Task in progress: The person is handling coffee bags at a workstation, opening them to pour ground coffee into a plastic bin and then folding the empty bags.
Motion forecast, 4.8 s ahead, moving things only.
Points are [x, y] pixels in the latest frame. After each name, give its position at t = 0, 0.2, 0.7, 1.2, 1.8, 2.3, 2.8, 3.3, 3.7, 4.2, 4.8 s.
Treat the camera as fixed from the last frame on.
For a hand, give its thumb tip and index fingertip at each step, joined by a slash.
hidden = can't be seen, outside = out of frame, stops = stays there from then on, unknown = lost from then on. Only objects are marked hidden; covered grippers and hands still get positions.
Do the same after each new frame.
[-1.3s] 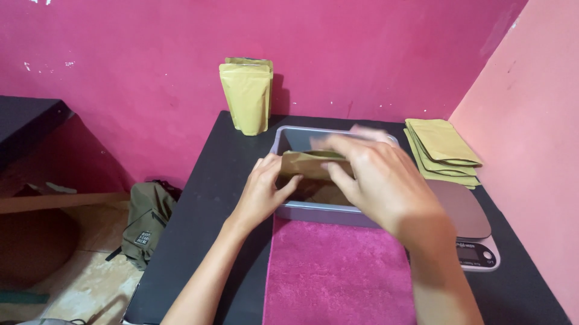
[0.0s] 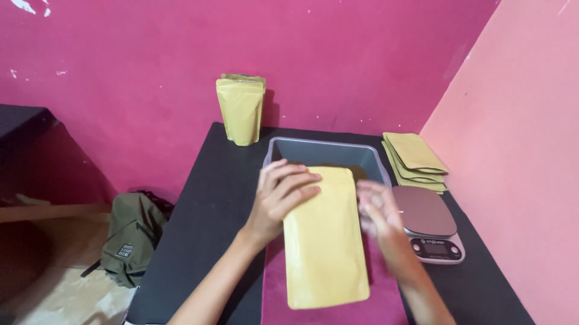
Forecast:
yellow coffee bag: [324, 237] [339, 272] [310, 313] outside outside outside [309, 322] [311, 320] [315, 317] [316, 298] [312, 281]
left hand: [309, 193]/[318, 187] [322, 228]/[336, 223] [310, 270]/[308, 265] [311, 284]/[308, 281] [321, 290]/[310, 295] [307, 282]/[306, 279] [300, 276]/[302, 271] [303, 280]/[302, 281] [307, 279]/[303, 284] [305, 279]/[302, 280] [299, 273]/[303, 273]
right hand: [360, 203]/[357, 185] [350, 222]/[338, 209] [317, 271]/[316, 259] [313, 287]/[310, 275] [308, 287]/[312, 279] [318, 280]/[313, 272] [313, 280]/[313, 269] [312, 284]/[311, 272] [315, 282]/[315, 275] [395, 209]/[399, 203] [334, 286]/[344, 252]

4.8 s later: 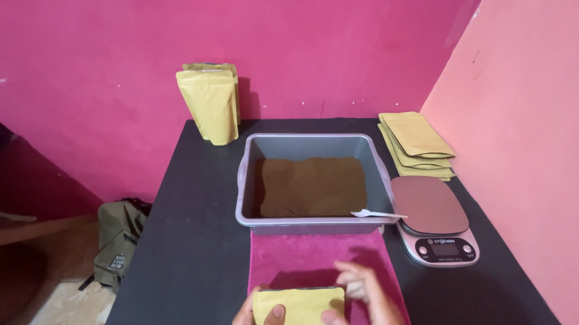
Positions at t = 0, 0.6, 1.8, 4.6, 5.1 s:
yellow coffee bag: [300, 309] [309, 315] outside [420, 133] [423, 130]
left hand: [283, 303]/[289, 297] [302, 306]/[298, 296] [278, 300]/outside unknown
right hand: [325, 315]/[337, 269] [308, 310]/[321, 300] [341, 295]/[342, 290] [403, 159]/[407, 142] [448, 147]/[449, 129]

